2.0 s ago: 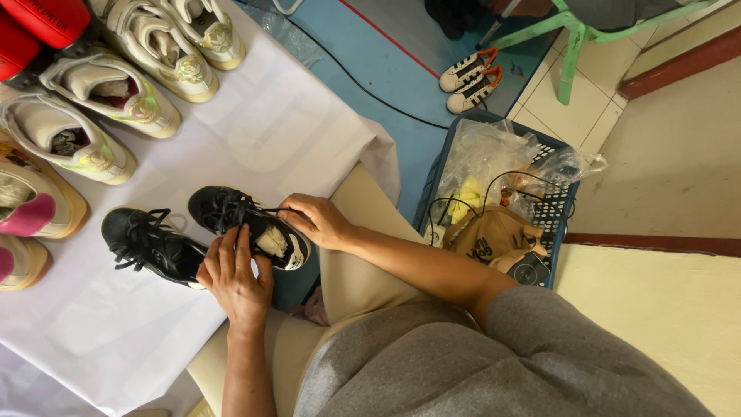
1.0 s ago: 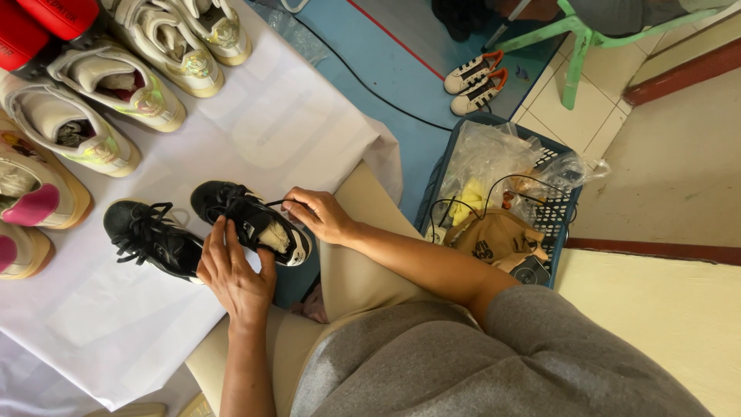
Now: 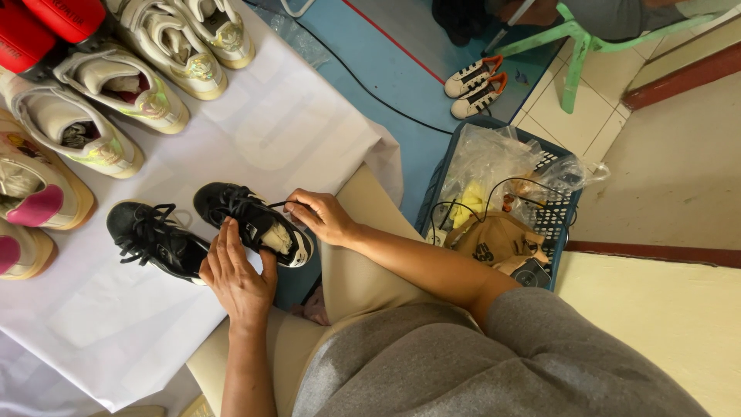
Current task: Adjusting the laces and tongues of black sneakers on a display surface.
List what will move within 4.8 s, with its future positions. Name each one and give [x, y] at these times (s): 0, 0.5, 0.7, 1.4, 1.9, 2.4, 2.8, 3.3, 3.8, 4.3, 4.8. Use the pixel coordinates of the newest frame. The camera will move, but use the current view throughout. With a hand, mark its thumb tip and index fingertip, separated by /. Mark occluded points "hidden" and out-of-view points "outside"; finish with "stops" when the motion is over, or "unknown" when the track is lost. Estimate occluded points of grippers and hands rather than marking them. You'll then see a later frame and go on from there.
black sneaker with paper stuffing: [252, 222] [252, 222] [252, 222] [254, 223] [253, 223] [255, 223] [248, 218] [231, 221] [238, 219] [245, 217] [257, 210]
left hand: [259, 248]/[233, 219] [261, 246]/[235, 224] [260, 245]/[234, 226] [251, 248]/[250, 241] [249, 249]/[258, 241] [237, 249]/[250, 243] [240, 242]/[248, 232] [243, 240]/[248, 233] [231, 241]/[239, 235] [220, 245]/[227, 238] [226, 242]/[212, 231]
right hand: [290, 204]/[288, 214] [289, 204]/[288, 213] [289, 205]/[289, 214] [290, 205]/[289, 214] [290, 204]/[289, 213] [292, 204]/[290, 213] [294, 197]/[288, 202] [271, 218]/[267, 214] [295, 186]/[292, 190] [289, 201]/[288, 196] [293, 198]/[291, 196]

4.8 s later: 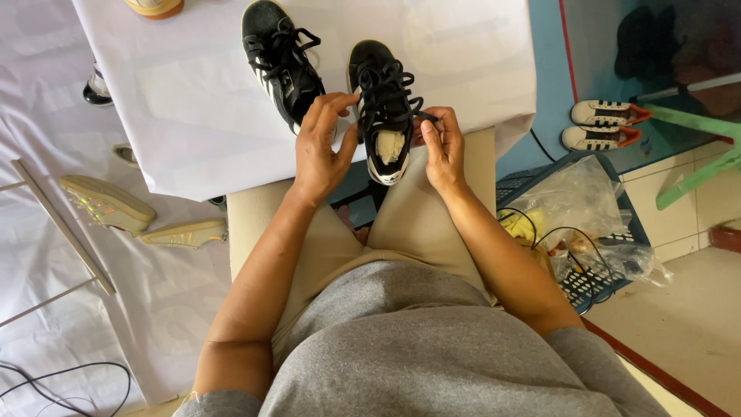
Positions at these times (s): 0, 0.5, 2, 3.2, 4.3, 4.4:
black sneaker with white stripes: [284, 65] [284, 65] [280, 85] [196, 81] [202, 82] [202, 82]
black sneaker with paper stuffing: [382, 109] [382, 111] [392, 105] [281, 83] [296, 91] [299, 91]
left hand: [354, 121]/[358, 101] [360, 123]/[368, 106] [295, 153]/[293, 143] [251, 107]/[265, 94] [306, 116]/[292, 100] [299, 117]/[291, 95]
right hand: [425, 122]/[419, 118] [422, 127]/[418, 120] [415, 121]/[419, 119] [332, 98]/[332, 99] [345, 99]/[342, 101] [330, 112]/[335, 92]

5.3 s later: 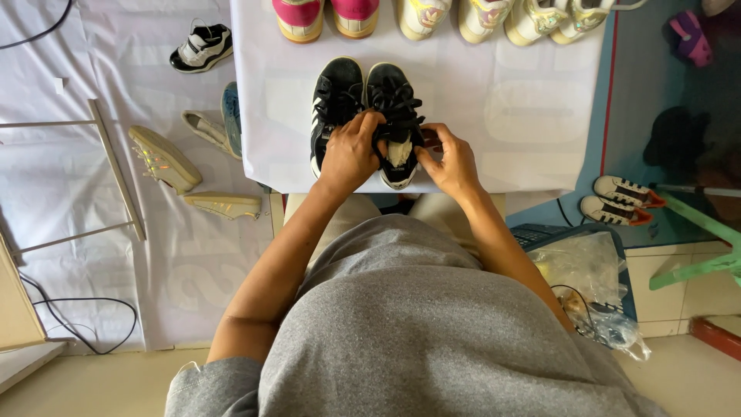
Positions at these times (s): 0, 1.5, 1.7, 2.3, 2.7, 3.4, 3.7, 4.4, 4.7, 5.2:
left hand: [378, 142]/[380, 120] [336, 120]/[350, 120] [329, 118]/[343, 118] [335, 121]/[343, 114] [406, 148]/[409, 144] [402, 146]/[404, 137] stops
right hand: [415, 150]/[420, 132] [444, 128]/[441, 129] [445, 127]/[443, 130] [448, 126]/[445, 130] [416, 136]/[415, 136] [407, 143]/[407, 140] [434, 128]/[430, 123] [406, 146]/[403, 123] [409, 139]/[407, 117] [400, 148]/[399, 130]

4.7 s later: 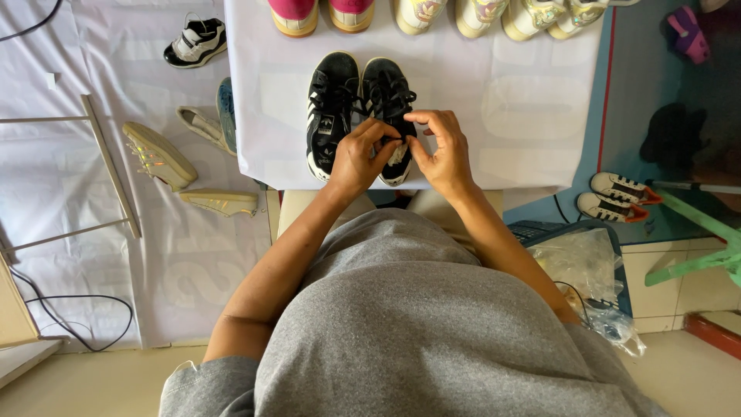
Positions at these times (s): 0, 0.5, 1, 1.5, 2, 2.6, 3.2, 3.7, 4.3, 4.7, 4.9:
black sneaker with white stripes: [331, 115] [331, 115] [331, 115] [331, 115] [331, 115] [331, 115] [331, 115] [331, 115] [332, 115] [330, 127] [336, 138]
black sneaker with paper stuffing: [388, 117] [389, 117] [393, 118] [393, 119] [393, 120] [394, 120] [394, 121] [394, 121] [395, 122] [401, 128] [407, 126]
left hand: [398, 142]/[397, 137] [400, 143]/[399, 138] [400, 140]/[400, 137] [399, 141]/[400, 136] [396, 137]/[398, 134] [388, 134]/[389, 130] [397, 157]/[395, 158] [363, 167]/[363, 159] [338, 179]/[331, 162] [337, 184]/[329, 175] [348, 189]/[337, 179]
right hand: [408, 137]/[406, 114] [399, 146]/[398, 127] [408, 136]/[403, 126] [403, 145]/[397, 129] [410, 137]/[406, 119] [424, 145]/[417, 135] [403, 163]/[399, 155] [400, 178]/[398, 160] [382, 202]/[386, 172] [391, 194]/[396, 182] [399, 193]/[407, 180]

